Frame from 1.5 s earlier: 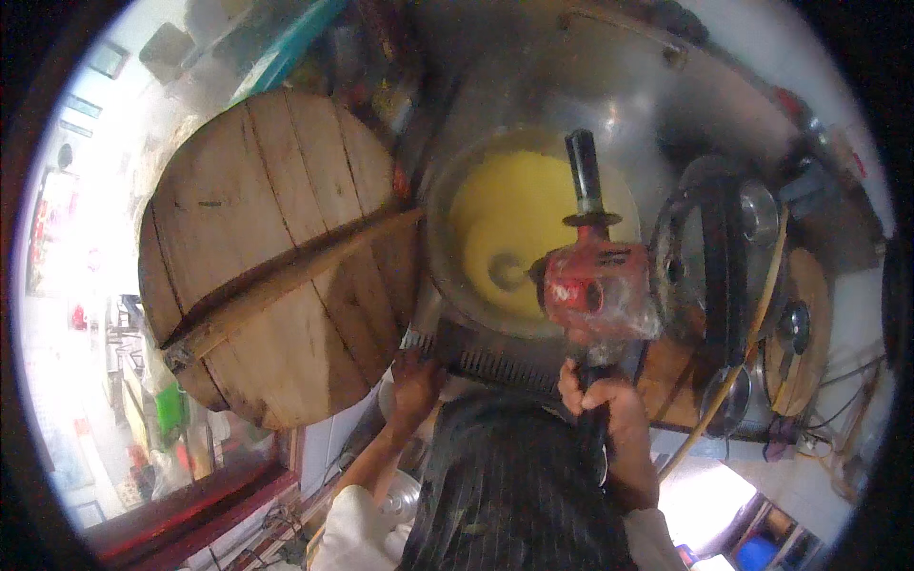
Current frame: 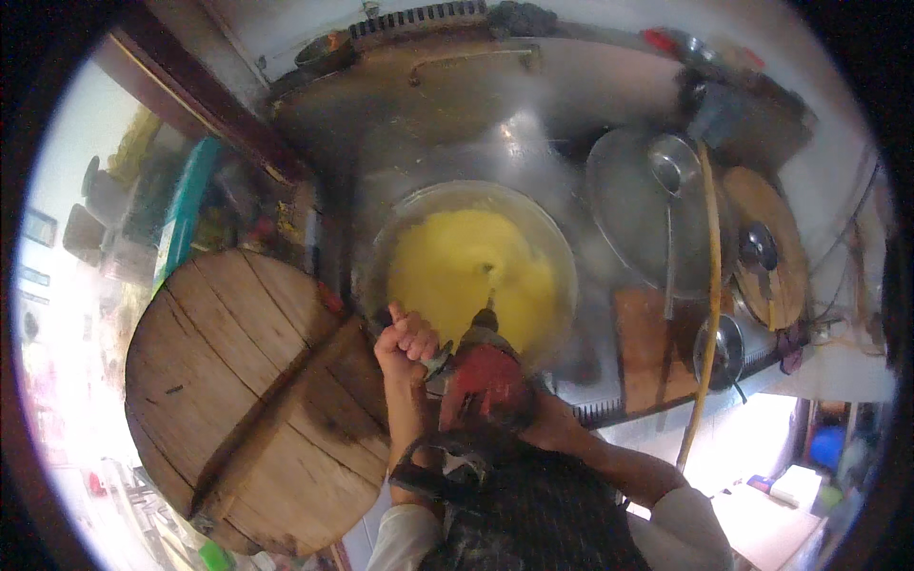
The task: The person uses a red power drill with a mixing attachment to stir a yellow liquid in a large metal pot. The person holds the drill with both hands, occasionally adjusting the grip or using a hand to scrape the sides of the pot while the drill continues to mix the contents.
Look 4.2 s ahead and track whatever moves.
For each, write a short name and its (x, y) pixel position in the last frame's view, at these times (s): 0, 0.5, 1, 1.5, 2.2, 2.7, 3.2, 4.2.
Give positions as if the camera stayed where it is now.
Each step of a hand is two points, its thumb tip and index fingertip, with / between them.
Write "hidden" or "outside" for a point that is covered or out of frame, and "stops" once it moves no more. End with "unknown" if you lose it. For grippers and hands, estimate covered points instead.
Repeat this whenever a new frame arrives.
red power drill with mixing attachment: (487, 385) (439, 430) (504, 399) (537, 408) (476, 416) (481, 356) (507, 394) (547, 413)
left hand: (400, 324)/(396, 327) (340, 370)/(338, 381) (437, 349)/(426, 347) (481, 354)/(471, 355) (379, 370)/(372, 372) (406, 308)/(397, 305) (425, 333)/(419, 328) (493, 358)/(481, 356)
right hand: (506, 426)/(508, 391) (514, 482)/(496, 460) (521, 430)/(512, 401) (545, 435)/(544, 412) (521, 454)/(511, 423) (508, 400)/(500, 357) (532, 439)/(536, 409) (553, 428)/(545, 407)

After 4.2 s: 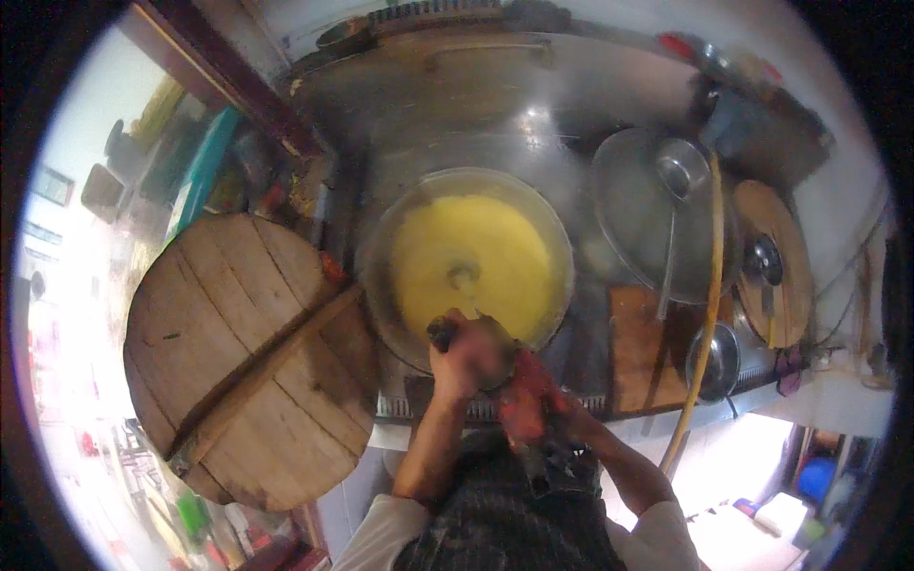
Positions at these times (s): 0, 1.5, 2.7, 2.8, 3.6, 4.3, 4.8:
red power drill with mixing attachment: (526, 400) (509, 411) (446, 405) (439, 407) (539, 418) (498, 354) (466, 405)
left hand: (473, 336)/(461, 333) (436, 356)/(426, 353) (358, 340)/(354, 348) (351, 344)/(348, 352) (491, 350)/(481, 350) (445, 285)/(435, 283) (378, 339)/(370, 338)
right hand: (534, 417)/(528, 396) (531, 421)/(522, 403) (505, 464)/(500, 428) (501, 468)/(494, 431) (514, 431)/(506, 406) (510, 386)/(515, 361) (513, 461)/(500, 428)

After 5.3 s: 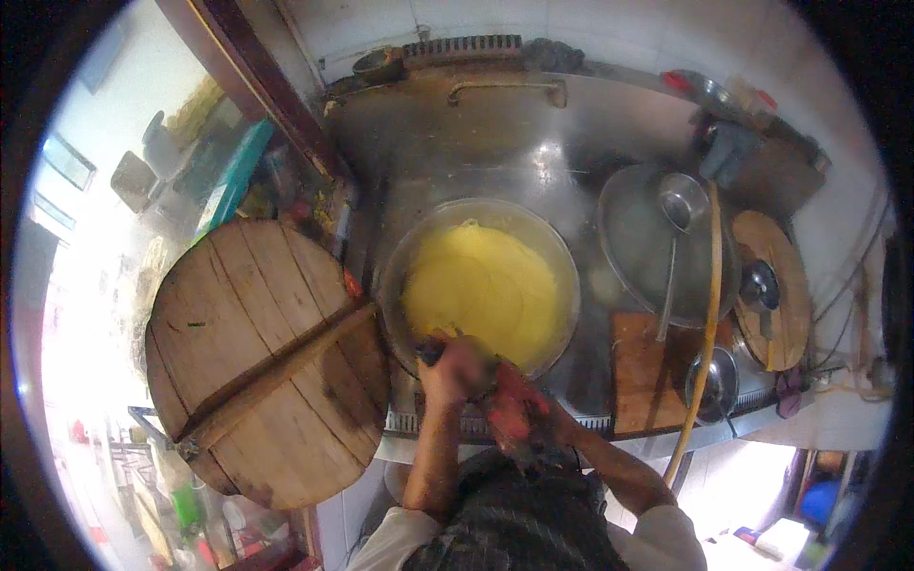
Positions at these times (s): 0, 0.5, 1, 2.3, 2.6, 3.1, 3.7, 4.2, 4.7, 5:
red power drill with mixing attachment: (513, 408) (530, 411) (500, 417) (521, 439) (526, 438) (523, 433) (502, 407) stops
long-handled metal ladle: (676, 236) (686, 237) (685, 237) (618, 235) (624, 205) (677, 282) (675, 253) stops
left hand: (457, 347)/(449, 343) (457, 353)/(453, 347) (427, 359)/(425, 356) (472, 368)/(461, 367) (475, 367)/(466, 372) (474, 364)/(465, 366) (438, 344)/(433, 348) (430, 339)/(422, 339) (434, 344)/(426, 340) (441, 346)/(431, 344)
right hand: (525, 423)/(514, 411) (632, 347)/(651, 327) (661, 298)/(658, 303) (630, 382)/(640, 371) (631, 372)/(640, 360) (674, 351)/(678, 344) (521, 451)/(514, 419) (511, 434)/(509, 416) (517, 427)/(513, 407) (516, 430)/(514, 409)

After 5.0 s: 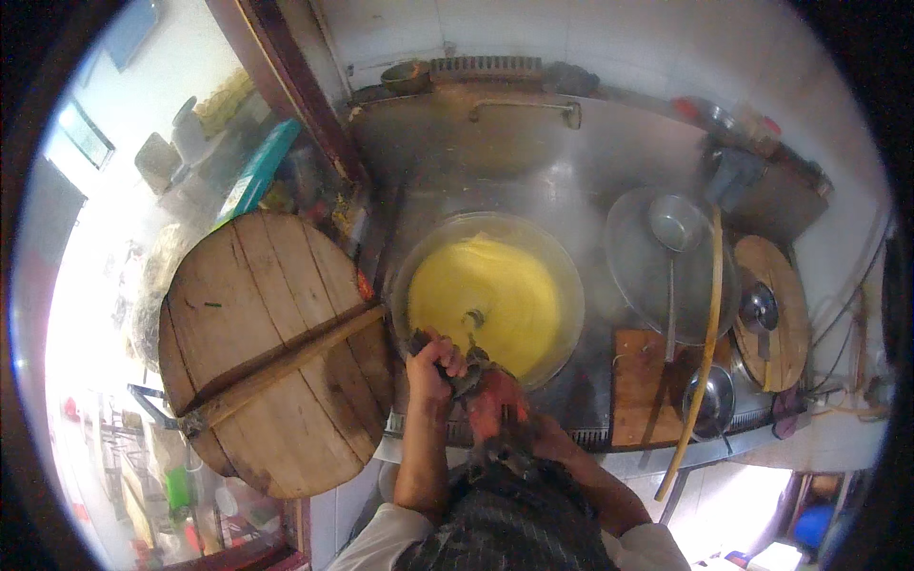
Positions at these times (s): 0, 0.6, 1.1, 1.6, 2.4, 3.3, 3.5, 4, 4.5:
red power drill with mixing attachment: (496, 407) (494, 411) (494, 412) (496, 416) (498, 411) (494, 413) (496, 414) (504, 417) (515, 422)
left hand: (444, 347)/(435, 345) (440, 353)/(431, 350) (442, 353)/(433, 352) (449, 352)/(440, 350) (448, 352)/(438, 354) (443, 355)/(434, 351) (445, 355)/(436, 350) (455, 355)/(446, 353) (474, 356)/(466, 354)

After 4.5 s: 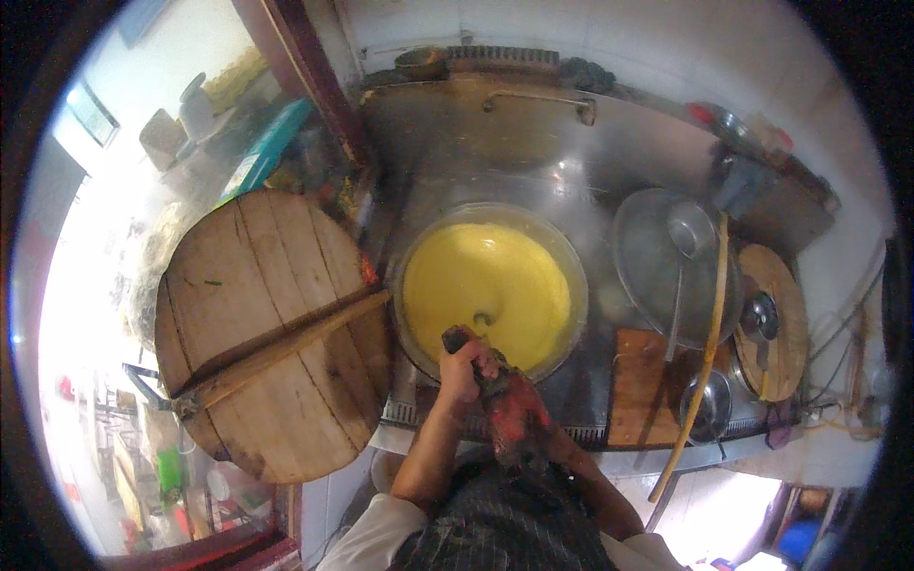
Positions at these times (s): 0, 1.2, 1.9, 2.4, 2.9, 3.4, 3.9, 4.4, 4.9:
red power drill with mixing attachment: (517, 415) (520, 416) (548, 429) (549, 428) (559, 432) (549, 422) (528, 393) (556, 426) (529, 396)
left hand: (480, 345)/(471, 343) (488, 344)/(480, 347) (543, 364)/(528, 357) (539, 355)/(523, 350) (556, 360)/(543, 358) (534, 356)/(522, 354) (497, 328)/(486, 326) (542, 354)/(532, 357) (504, 326)/(492, 321)

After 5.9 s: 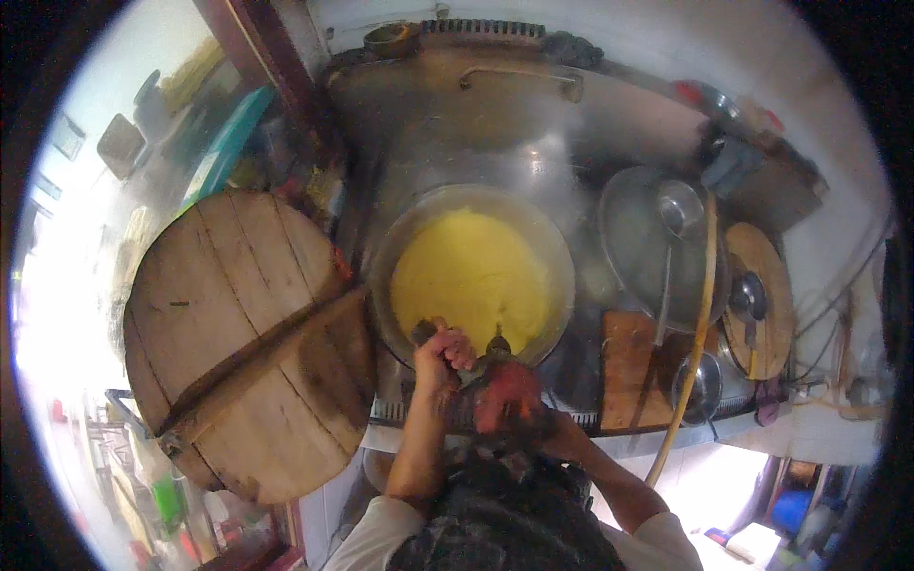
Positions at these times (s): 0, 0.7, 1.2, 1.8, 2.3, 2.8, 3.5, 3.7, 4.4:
red power drill with mixing attachment: (506, 397) (508, 381) (520, 409) (497, 423) (543, 430) (513, 405) (499, 393) (491, 371) (512, 367)
left hand: (450, 334)/(442, 335) (458, 327)/(447, 329) (468, 348)/(459, 351) (423, 379)/(415, 384) (489, 374)/(479, 375) (460, 353)/(448, 353) (446, 337)/(433, 338) (432, 316)/(422, 315) (465, 301)/(458, 300)
right hand: (529, 442)/(527, 417) (521, 405)/(517, 384) (534, 436)/(534, 417) (526, 449)/(513, 415) (543, 451)/(535, 418) (518, 425)/(511, 395) (519, 414)/(505, 391) (516, 395)/(506, 371) (524, 401)/(522, 380)

